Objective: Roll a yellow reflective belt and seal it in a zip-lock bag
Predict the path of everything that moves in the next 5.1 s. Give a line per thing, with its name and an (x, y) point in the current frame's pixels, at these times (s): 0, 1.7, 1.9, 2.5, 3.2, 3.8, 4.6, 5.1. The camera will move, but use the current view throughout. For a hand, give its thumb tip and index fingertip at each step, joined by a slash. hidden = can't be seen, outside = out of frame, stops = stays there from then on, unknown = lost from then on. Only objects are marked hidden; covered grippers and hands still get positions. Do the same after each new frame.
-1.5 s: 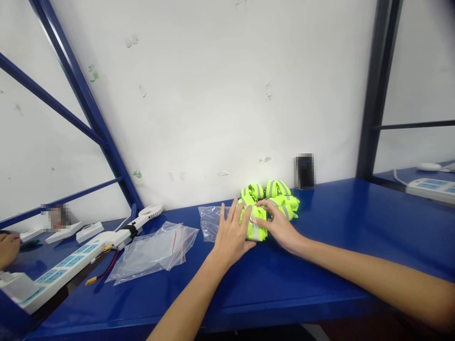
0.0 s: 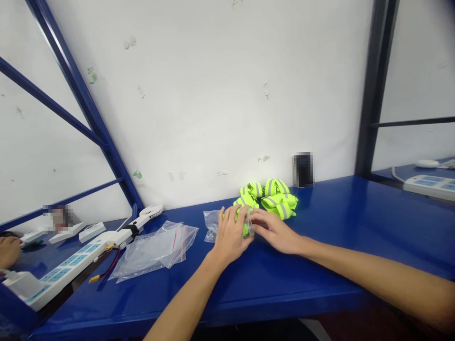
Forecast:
yellow reflective belt: (240, 224) (238, 263) (237, 266) (263, 260) (264, 261) (260, 266) (267, 267) (268, 265)
clear zip-lock bag: (226, 224) (237, 266) (236, 268) (263, 259) (264, 262) (259, 266) (267, 268) (269, 267)
left hand: (250, 233)/(249, 208) (246, 228)/(237, 240) (245, 235)/(239, 237) (243, 227)/(241, 237) (247, 224)/(247, 230) (241, 230)/(246, 229) (249, 230)/(240, 222) (246, 225)/(246, 233)
right hand: (252, 225)/(246, 228) (253, 237)/(253, 228) (253, 243)/(257, 235) (257, 232)/(249, 222) (256, 227)/(257, 231) (251, 228)/(252, 229) (255, 230)/(254, 229) (254, 231)/(249, 222)

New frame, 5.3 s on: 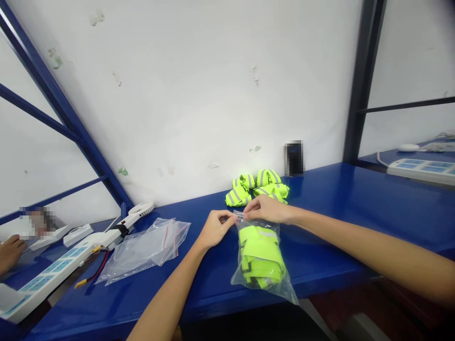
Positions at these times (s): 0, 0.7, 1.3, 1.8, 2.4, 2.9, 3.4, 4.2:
yellow reflective belt: (261, 256) (259, 255) (255, 254) (255, 256) (258, 255) (258, 259) (251, 255) (250, 255)
clear zip-lock bag: (262, 256) (260, 255) (255, 255) (256, 257) (258, 256) (258, 259) (251, 255) (250, 256)

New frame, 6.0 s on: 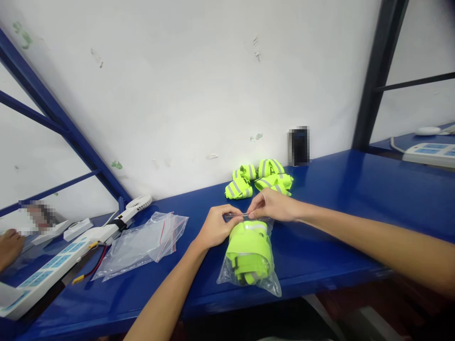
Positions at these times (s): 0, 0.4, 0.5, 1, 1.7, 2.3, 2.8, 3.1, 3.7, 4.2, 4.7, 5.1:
yellow reflective belt: (250, 252) (251, 252) (249, 253) (248, 251) (248, 259) (241, 257) (233, 255) (163, 190) (171, 196) stops
clear zip-lock bag: (250, 254) (251, 254) (249, 255) (248, 253) (248, 261) (243, 254) (234, 251) (164, 189) (173, 195) stops
clear zip-lock bag: (145, 242) (145, 242) (145, 242) (145, 242) (145, 242) (145, 242) (145, 242) (145, 242) (130, 251) (105, 212) (181, 242) (186, 238)
yellow reflective belt: (238, 189) (238, 189) (238, 189) (238, 189) (238, 189) (238, 189) (238, 189) (238, 189) (238, 189) (228, 193) stops
left hand: (243, 217)/(244, 218) (243, 218)/(245, 218) (243, 218)/(244, 218) (242, 216)/(242, 218) (238, 220)/(239, 223) (220, 209)/(213, 218) (202, 212)/(198, 215) (94, 185)/(114, 173) (160, 243)/(169, 231) (124, 203)/(139, 200) (230, 221)/(234, 216) (229, 214)/(226, 208)
right hand: (249, 218)/(247, 217) (249, 219)/(248, 217) (249, 219)/(247, 217) (247, 216)/(243, 216) (246, 219)/(245, 222) (258, 206)/(267, 207) (238, 201)/(246, 212) (192, 176)/(190, 181) (244, 200)/(240, 197) (240, 205)/(229, 190) (273, 203)/(260, 180) (263, 199)/(260, 177)

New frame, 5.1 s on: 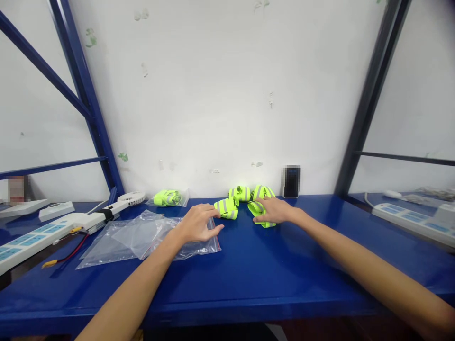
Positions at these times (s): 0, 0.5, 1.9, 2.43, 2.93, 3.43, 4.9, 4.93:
yellow reflective belt: (263, 213) (242, 254) (231, 258) (233, 261) (239, 274) (235, 250) (233, 270) (234, 270)
clear zip-lock bag: (186, 239) (168, 239) stops
yellow reflective belt: (227, 208) (229, 208) hidden (248, 200) stops
left hand: (223, 227)/(221, 222) (223, 218)/(220, 206) (223, 241)/(232, 213) (222, 222)/(225, 227) (224, 215)/(217, 226) (231, 208)/(219, 215) (218, 209)/(224, 226) (220, 211)/(223, 228)
right hand: (255, 221)/(255, 201) (242, 236)/(230, 233) (244, 209)/(238, 216) (245, 209)/(240, 210) (240, 224)/(232, 225) (246, 211)/(239, 207) (245, 226)/(235, 213) (245, 224)/(237, 213)

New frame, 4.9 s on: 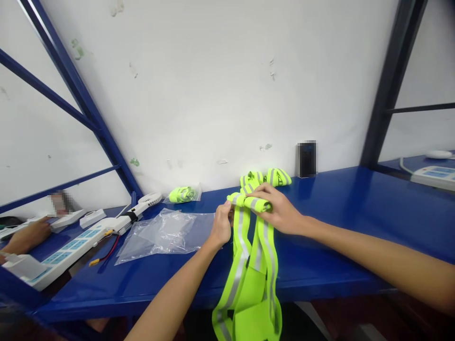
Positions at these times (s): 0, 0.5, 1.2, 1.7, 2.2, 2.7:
yellow reflective belt: (250, 256) (269, 256) (261, 259) (261, 258) (262, 265) (259, 261)
left hand: (230, 200)/(236, 216) (239, 211)/(232, 193) (235, 198)/(241, 200) (238, 204)/(241, 195) (246, 214)/(244, 203) (238, 213)/(240, 202)
right hand: (257, 209)/(248, 199) (255, 196)/(246, 200) (254, 206)/(261, 216) (253, 206)/(248, 203) (252, 215)/(245, 208) (257, 208)/(246, 203)

